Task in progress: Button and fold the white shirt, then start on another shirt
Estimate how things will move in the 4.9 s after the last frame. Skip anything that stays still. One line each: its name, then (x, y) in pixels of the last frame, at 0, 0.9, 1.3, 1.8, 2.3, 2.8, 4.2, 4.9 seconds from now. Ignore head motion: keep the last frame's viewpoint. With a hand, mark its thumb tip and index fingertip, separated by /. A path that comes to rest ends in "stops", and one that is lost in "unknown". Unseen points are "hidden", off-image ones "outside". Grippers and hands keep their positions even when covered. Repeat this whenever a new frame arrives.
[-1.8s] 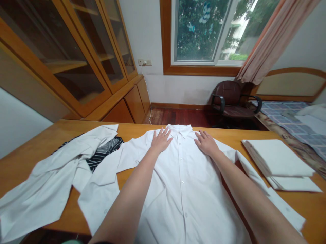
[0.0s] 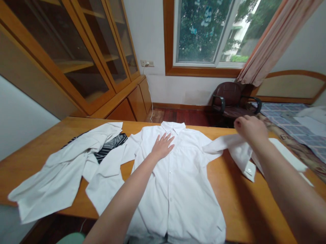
white button-up shirt: (171, 175) (175, 170) (178, 167) (178, 165) (177, 156) (178, 156) (176, 158) (176, 159)
left hand: (173, 145)/(174, 137) (165, 144)/(166, 137) (167, 142)/(169, 136) (157, 160)/(158, 152) (158, 150)/(159, 144) (145, 186)/(150, 169) (119, 189)/(121, 180) (125, 191)/(145, 179)
right hand: (235, 124)/(235, 125) (186, 148)/(185, 139) (189, 144)/(188, 136) (187, 159)/(186, 148) (188, 149)/(186, 141) (203, 192)/(199, 177) (216, 187)/(209, 172) (208, 191)/(196, 185)

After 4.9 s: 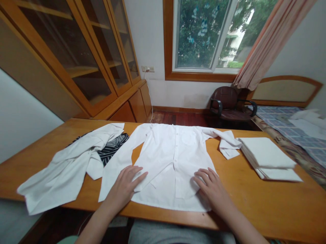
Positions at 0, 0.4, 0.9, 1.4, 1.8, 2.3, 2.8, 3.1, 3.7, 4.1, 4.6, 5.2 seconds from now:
white button-up shirt: (175, 156) (175, 155) (176, 156) (176, 154) (175, 146) (175, 146) stops
left hand: (127, 185)/(146, 174) (135, 179)/(145, 173) (136, 190)/(138, 191) (162, 158)/(163, 150) (163, 151)/(164, 144) (156, 173)/(161, 171) (156, 171)/(159, 170) (158, 169)/(159, 170) (172, 178)/(173, 180) (155, 181)/(157, 170) (162, 183)/(166, 175) (173, 180)/(178, 173)
right hand: (204, 185)/(193, 179) (195, 186)/(190, 184) (194, 187)/(190, 187) (188, 161)/(186, 152) (189, 152)/(187, 146) (189, 184)/(187, 179) (189, 174)/(187, 174) (186, 174)/(183, 175) (178, 176)/(174, 165) (183, 175)/(180, 175) (184, 183)/(184, 182) (195, 173)/(192, 175)

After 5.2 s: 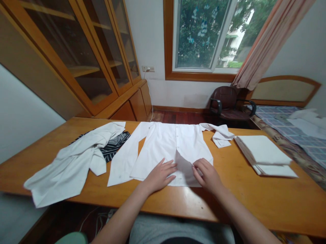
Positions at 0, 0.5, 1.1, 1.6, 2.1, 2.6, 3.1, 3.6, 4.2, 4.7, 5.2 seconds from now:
left hand: (174, 176)/(178, 170) (174, 168)/(177, 168) (177, 167)/(177, 168) (175, 170)/(175, 171) (177, 179)/(175, 177) (151, 164)/(152, 155) (148, 170)/(151, 161) (167, 181)/(166, 178) (166, 177)/(168, 179) (154, 180)/(157, 173) (129, 180)/(137, 179)
right hand: (194, 168)/(192, 170) (188, 173)/(185, 171) (190, 165)/(188, 163) (221, 171)/(214, 164) (223, 185)/(221, 187) (216, 177)/(213, 180) (181, 174)/(175, 162) (181, 182)/(178, 173) (179, 178)/(177, 178) (184, 180)/(183, 182) (183, 184)/(184, 186)

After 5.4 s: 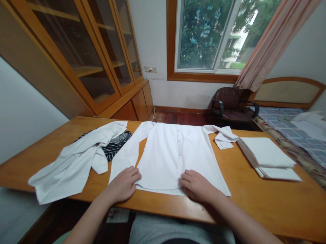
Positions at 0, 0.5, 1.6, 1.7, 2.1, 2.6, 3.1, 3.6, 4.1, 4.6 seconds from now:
left hand: (133, 182)/(138, 183) (167, 164)/(171, 157) (173, 189)/(172, 184) (173, 188)/(172, 186) (173, 182)/(170, 185) (168, 186)/(167, 189) (175, 193)/(179, 182) (173, 186)/(171, 187) (171, 188)/(170, 189) (176, 174)/(178, 171)
right hand: (184, 186)/(185, 189) (183, 188)/(183, 189) (182, 185)/(182, 186) (182, 184)/(183, 185) (184, 181)/(184, 183) (180, 188)/(182, 189) (185, 188)/(185, 188) (204, 190)/(203, 192) (211, 192)/(209, 195) (195, 166)/(193, 164)

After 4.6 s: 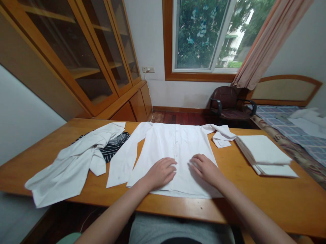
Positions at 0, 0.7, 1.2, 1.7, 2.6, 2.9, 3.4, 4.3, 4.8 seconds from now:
white button-up shirt: (177, 149) (176, 149) (177, 149) (177, 149) (176, 149) (176, 149) (177, 150) (177, 151) (177, 157)
left hand: (175, 173)/(176, 171) (152, 171)/(155, 158) (151, 187)/(152, 181) (137, 183)/(138, 188) (169, 156)/(170, 147) (168, 159)/(169, 149) (160, 166)/(162, 156) (168, 151)/(167, 143) (164, 161)/(165, 150)
right hand: (193, 166)/(191, 163) (202, 170)/(202, 158) (205, 168)/(205, 158) (206, 168)/(205, 158) (178, 156)/(179, 147) (178, 159)/(179, 149) (193, 160)/(194, 151) (197, 171)/(196, 160) (197, 181)/(196, 167)

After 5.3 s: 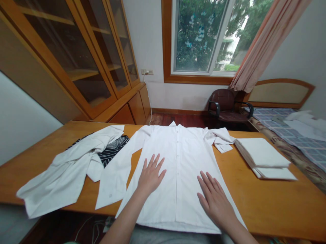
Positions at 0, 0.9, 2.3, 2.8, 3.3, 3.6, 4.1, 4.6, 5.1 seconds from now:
left hand: (164, 170)/(165, 159) (165, 151)/(164, 143) (165, 158)/(163, 149) (170, 151)/(170, 144) (170, 151)/(170, 144) (169, 151)/(169, 144) (169, 151)/(169, 144) (166, 148)/(168, 146) (178, 158)/(178, 149)
right hand: (199, 194)/(198, 177) (182, 150)/(184, 142) (213, 141)/(212, 140) (217, 135)/(221, 134) (226, 129)/(228, 129) (236, 126)/(241, 121) (246, 121)/(253, 113) (186, 170)/(181, 168) (197, 171)/(193, 173)

